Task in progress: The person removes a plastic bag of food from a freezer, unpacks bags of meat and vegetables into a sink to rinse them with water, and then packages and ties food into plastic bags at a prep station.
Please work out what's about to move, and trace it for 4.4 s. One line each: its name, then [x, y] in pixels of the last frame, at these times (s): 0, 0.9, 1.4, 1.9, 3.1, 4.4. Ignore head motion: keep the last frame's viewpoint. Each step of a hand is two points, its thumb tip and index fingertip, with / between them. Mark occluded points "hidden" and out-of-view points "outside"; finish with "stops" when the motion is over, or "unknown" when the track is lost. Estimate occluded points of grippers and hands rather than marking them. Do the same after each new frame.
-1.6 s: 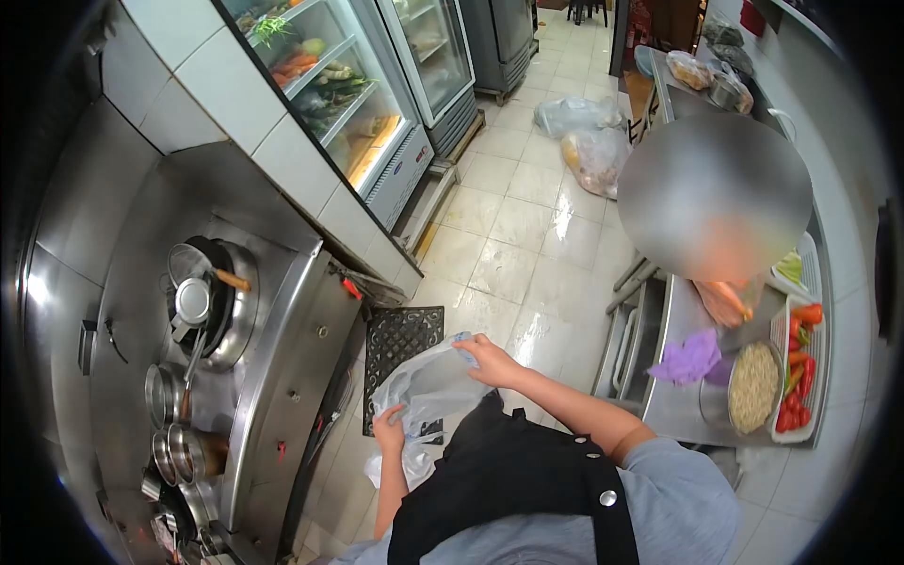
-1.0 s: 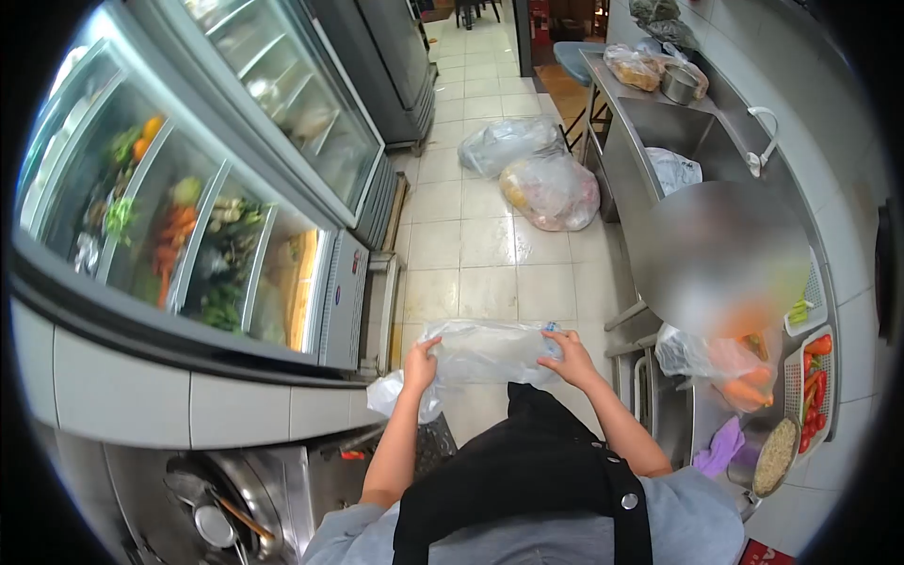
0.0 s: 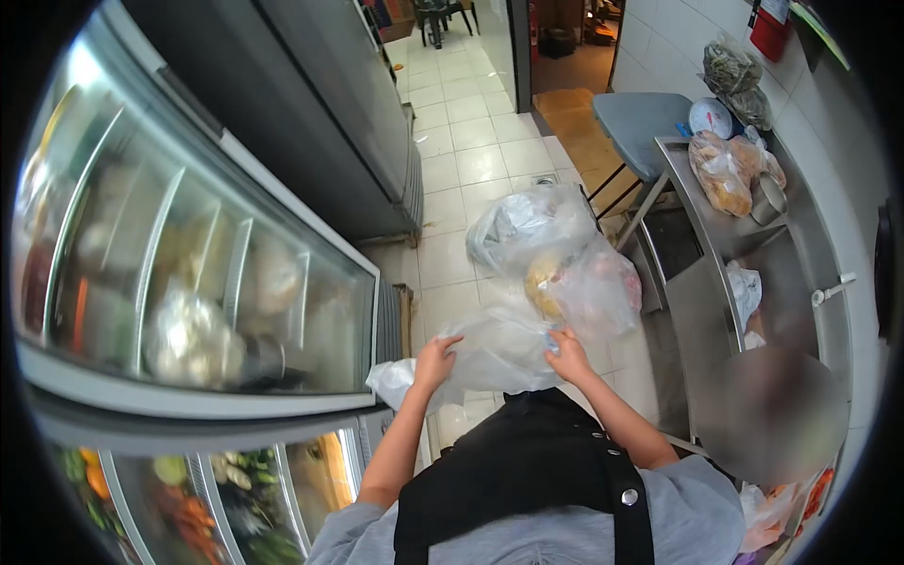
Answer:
clear plastic bag: [499, 350] [430, 141] [471, 89] [506, 41] [655, 70] [666, 71]
translucent plastic bag with blue print: [394, 381] [355, 169] [404, 78] [450, 36] [627, 53] [658, 56]
left hand: [452, 356]/[459, 338] [408, 153]/[407, 149] [452, 80]/[453, 73] [486, 44]/[490, 35] [643, 62]/[663, 63] [664, 65]/[679, 74]
right hand: [546, 354]/[550, 333] [463, 138]/[464, 126] [496, 106]/[505, 105] [516, 54]/[532, 45] [673, 33]/[686, 32] [751, 21]/[753, 26]

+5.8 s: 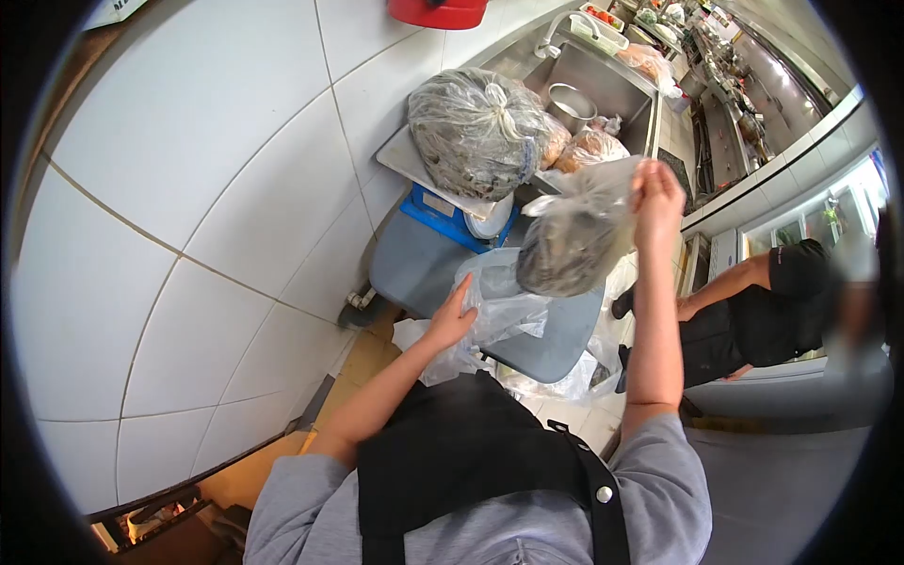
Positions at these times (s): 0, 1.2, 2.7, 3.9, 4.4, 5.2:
clear plastic bag: [501, 299] [499, 300] [595, 276] [571, 291] stops
translucent plastic bag with blue print: [435, 350] [441, 334] [545, 295] [509, 280] [504, 280] [493, 270]
smaller knotted bag of gray food: [572, 240] [505, 293] [590, 286] hidden hidden hidden
left hand: [474, 312]/[467, 273] [455, 266]/[468, 250] [596, 260]/[593, 243] [586, 292]/[579, 270] [582, 290]/[576, 271] [571, 274]/[567, 265]
right hand: [651, 161]/[637, 164] [558, 260]/[564, 265] [639, 275]/[644, 267] [604, 255]/[606, 255] [605, 251]/[608, 254] [583, 289]/[578, 283]

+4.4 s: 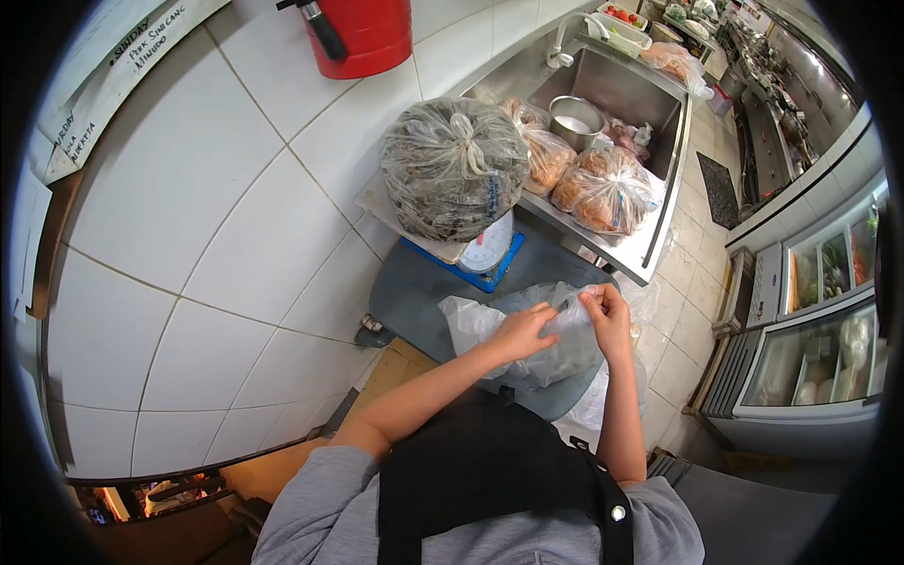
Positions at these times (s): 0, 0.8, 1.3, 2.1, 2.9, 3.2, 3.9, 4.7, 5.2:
clear plastic bag: [554, 336] [551, 334] [553, 333] [570, 321] [555, 310] stops
translucent plastic bag with blue print: [470, 325] [457, 315] [469, 313] [455, 319] [444, 345] [448, 335] [431, 324] [405, 319] [434, 331]
left hand: [557, 339]/[554, 317] [544, 321]/[541, 310] [561, 335]/[553, 326] [543, 324]/[533, 325] [388, 286]/[404, 288] [416, 341]/[407, 319] [402, 331]/[408, 330] [384, 335]/[394, 333] [367, 353]/[371, 356]
right hand: [584, 296]/[590, 300] [559, 338]/[557, 329] [570, 329]/[564, 325] [653, 266]/[653, 264] [500, 337]/[497, 331] [472, 298]/[468, 306] [411, 351]/[419, 318] [430, 333]/[429, 334] [516, 261]/[516, 273]

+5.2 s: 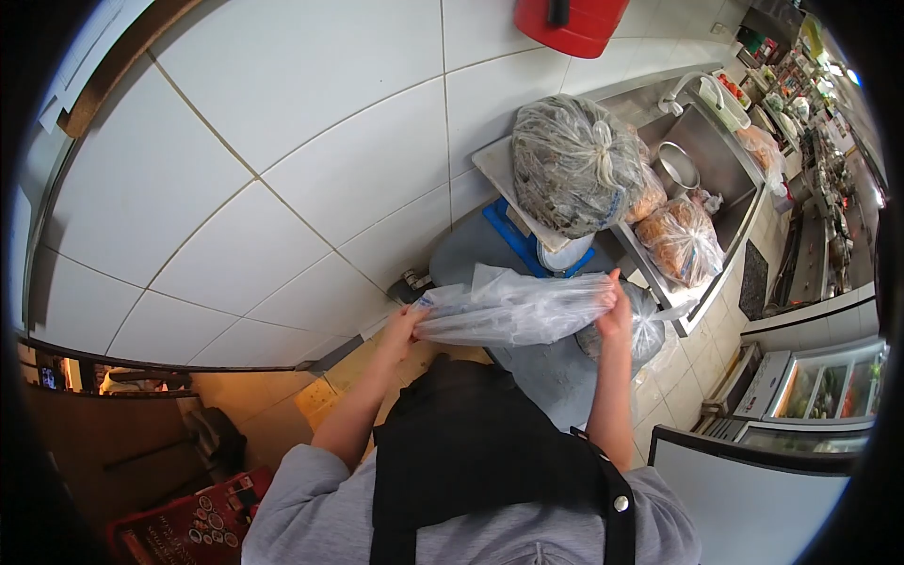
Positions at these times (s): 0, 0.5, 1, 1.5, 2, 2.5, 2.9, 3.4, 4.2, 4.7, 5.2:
translucent plastic bag with blue print: [511, 309] [524, 330] [541, 329] [560, 320] [533, 315] [528, 320] [530, 318] [548, 317] [519, 279] [527, 298] [532, 305]
larger knotted bag of gray food: [578, 165] [578, 165] [578, 165] [569, 165] [573, 165] [573, 166] [595, 169] [664, 271] [536, 327] [543, 319] [558, 326]
left hand: [433, 308]/[432, 312] [492, 332]/[498, 323] [481, 323]/[504, 317] [502, 340]/[511, 308] [482, 353]/[482, 317] [473, 351]/[482, 327] [475, 357]/[479, 321] [497, 348]/[510, 310] [473, 334]/[500, 301] [470, 357]/[470, 344] [490, 311]/[491, 307]
right hand: [608, 273]/[605, 283] [548, 296]/[543, 272] [605, 312]/[608, 304] [607, 160]/[611, 145] [599, 157]/[605, 142] [602, 125]/[607, 117] [649, 119]/[647, 114] [739, 222]/[731, 220] [577, 314]/[577, 307] [594, 294]/[591, 297] [590, 295]/[589, 300]

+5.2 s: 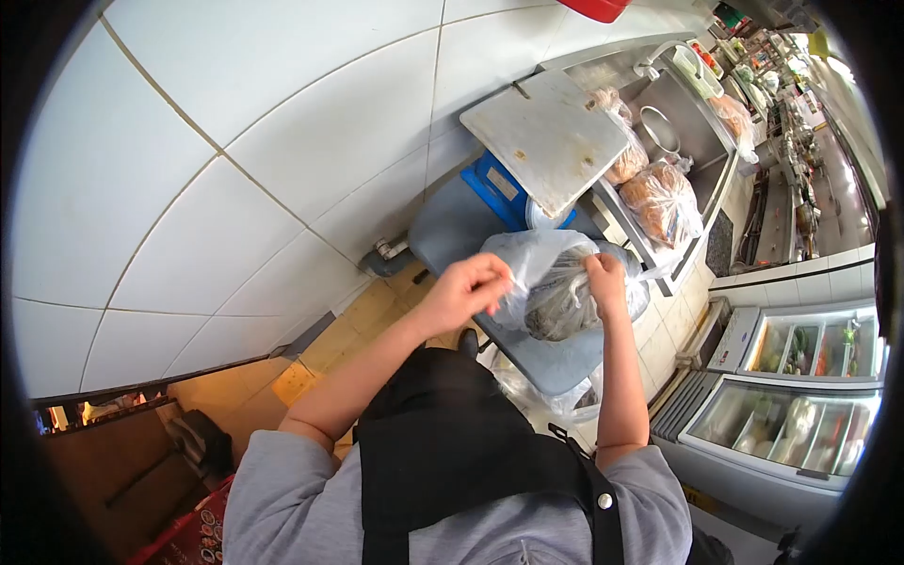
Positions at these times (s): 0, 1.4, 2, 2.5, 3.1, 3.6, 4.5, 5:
translucent plastic bag with blue print: [537, 274] [518, 276] [512, 274] [517, 290] [535, 312] [586, 333] [535, 323] [530, 316]
larger knotted bag of gray food: [562, 294] [544, 292] [531, 291] [543, 293] [579, 332] [579, 332] hidden hidden
left hand: [504, 285]/[504, 280] [459, 306]/[479, 307] [497, 349]/[512, 346] [565, 401]/[563, 414] [480, 314]/[498, 280] [564, 277]/[553, 274] [556, 308]/[570, 286] [532, 298]/[549, 287]
right hand: [589, 260]/[587, 265] [582, 247]/[573, 251] [579, 243]/[568, 250] [565, 260]/[559, 264] [574, 343]/[607, 320] [659, 339]/[650, 333] [563, 311]/[564, 301] [550, 303]/[548, 305]

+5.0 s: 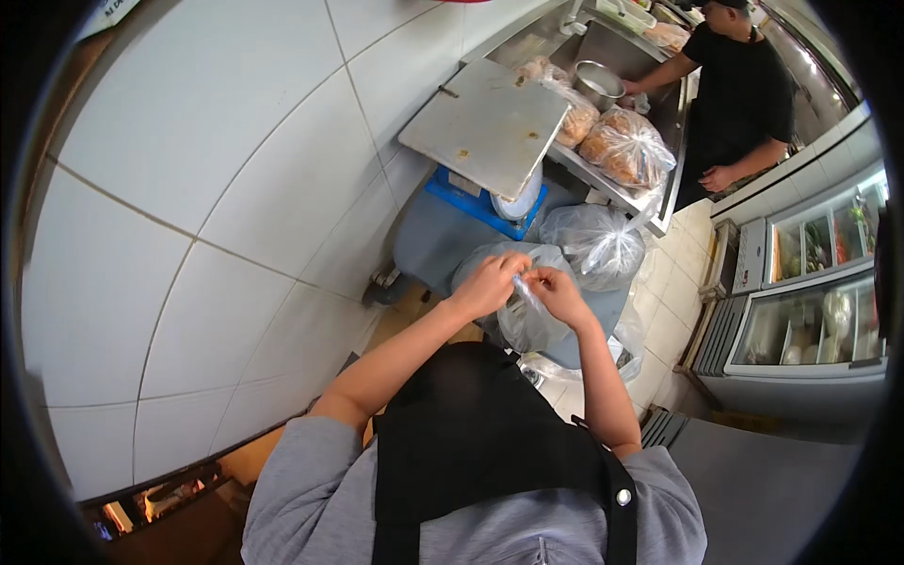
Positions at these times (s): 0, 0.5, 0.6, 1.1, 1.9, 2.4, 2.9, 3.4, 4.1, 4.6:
clear plastic bag: [595, 246] [595, 246] [595, 246] [595, 246] [591, 244] [611, 266] [649, 371] [622, 342] [475, 262] [406, 218]
translucent plastic bag with blue print: [520, 299] [518, 294] [519, 292] [523, 290] [531, 292] [528, 293] [524, 275] [448, 224] [413, 208] [413, 208]
left hand: [515, 281]/[526, 266] [518, 290]/[513, 286] [510, 287]/[507, 281] [477, 288]/[468, 282] [520, 307]/[525, 288] [517, 303]/[521, 289] [502, 254]/[508, 248] [438, 209]/[440, 203] [382, 266]/[350, 232] [374, 286]/[355, 259]
right hand: [536, 281]/[536, 283] [533, 283]/[521, 287] [536, 289]/[524, 286] [569, 287]/[570, 283] [616, 249]/[626, 236] [652, 275]/[653, 272] [692, 383]/[688, 375] [669, 356]/[663, 353] [527, 239]/[525, 242] [435, 217]/[436, 206]

